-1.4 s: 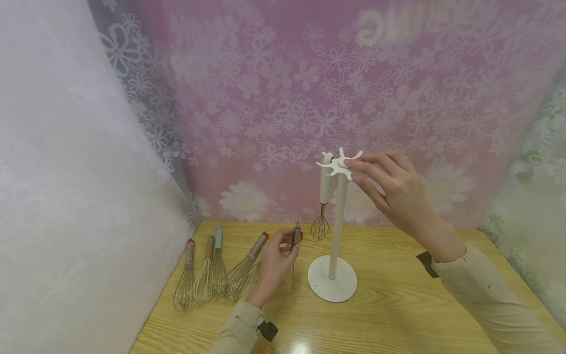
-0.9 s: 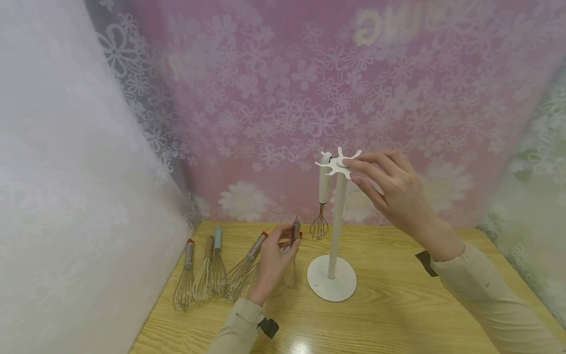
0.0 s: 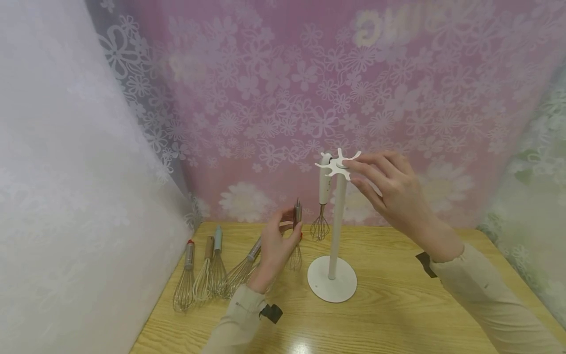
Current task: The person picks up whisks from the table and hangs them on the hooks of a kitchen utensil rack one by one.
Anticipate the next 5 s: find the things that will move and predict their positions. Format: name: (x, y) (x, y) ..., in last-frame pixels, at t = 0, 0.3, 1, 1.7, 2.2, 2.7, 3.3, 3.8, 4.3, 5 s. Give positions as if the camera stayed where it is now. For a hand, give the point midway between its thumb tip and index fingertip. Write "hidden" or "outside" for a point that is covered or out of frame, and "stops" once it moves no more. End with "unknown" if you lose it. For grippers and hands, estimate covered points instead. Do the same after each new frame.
small steel whisk: (296, 233) (299, 227) (303, 217) (306, 208) (308, 201) (314, 201) (320, 205) stops
left hand: (306, 216) (308, 210) (311, 201) (313, 192) (317, 184) (322, 184) (329, 187) stops

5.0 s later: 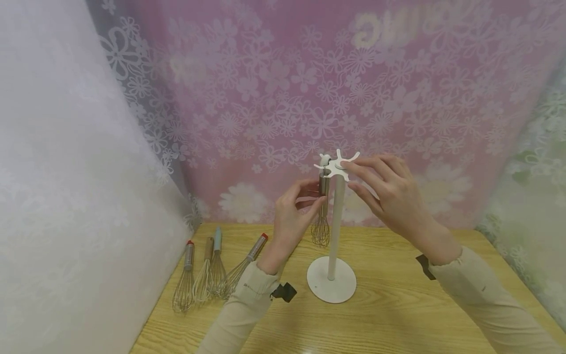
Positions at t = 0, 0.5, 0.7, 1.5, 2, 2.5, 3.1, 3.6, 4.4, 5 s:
steel whisk with red cap: (286, 254) (286, 254) (286, 254) (286, 254) (286, 254) (286, 254) (286, 254) (286, 254) (297, 241) (295, 241)
left hand: (329, 190) (328, 190) (324, 191) (301, 201) (300, 213) (301, 219) (301, 227) (301, 234) (302, 241) (304, 233)

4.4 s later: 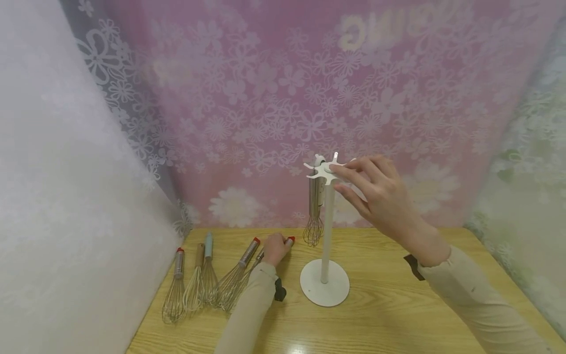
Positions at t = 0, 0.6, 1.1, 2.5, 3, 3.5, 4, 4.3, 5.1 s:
left hand: (294, 244) (296, 236) (295, 231) (292, 223) (294, 217) (295, 216) (294, 216) (295, 214) (297, 204)

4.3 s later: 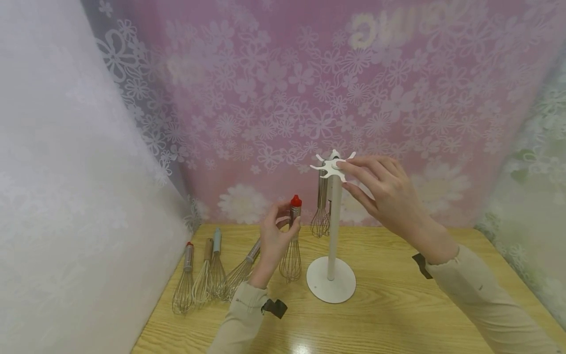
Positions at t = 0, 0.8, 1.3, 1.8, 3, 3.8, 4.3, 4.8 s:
steel whisk with red cap: (293, 236) (296, 227) (300, 219) (303, 211) (312, 212) (318, 212) stops
left hand: (303, 211) (305, 200) (307, 191) (310, 182) (322, 183) stops

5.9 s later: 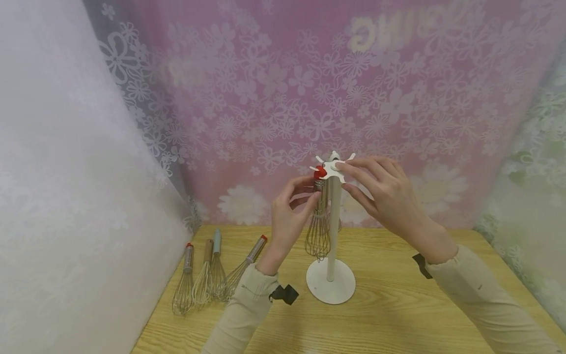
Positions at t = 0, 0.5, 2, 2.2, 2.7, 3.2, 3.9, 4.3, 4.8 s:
left hand: (322, 186) (311, 186) (289, 218) (288, 223) (286, 228) (285, 234) (282, 241) (286, 240) (288, 235)

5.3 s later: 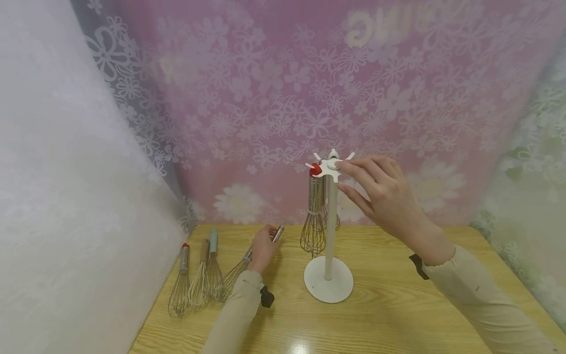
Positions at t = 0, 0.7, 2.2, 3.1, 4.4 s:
large steel whisk: (265, 252) (266, 250) (266, 246) (270, 245) (277, 232)
left hand: (286, 234) (284, 233) (282, 221) (285, 218) (288, 207)

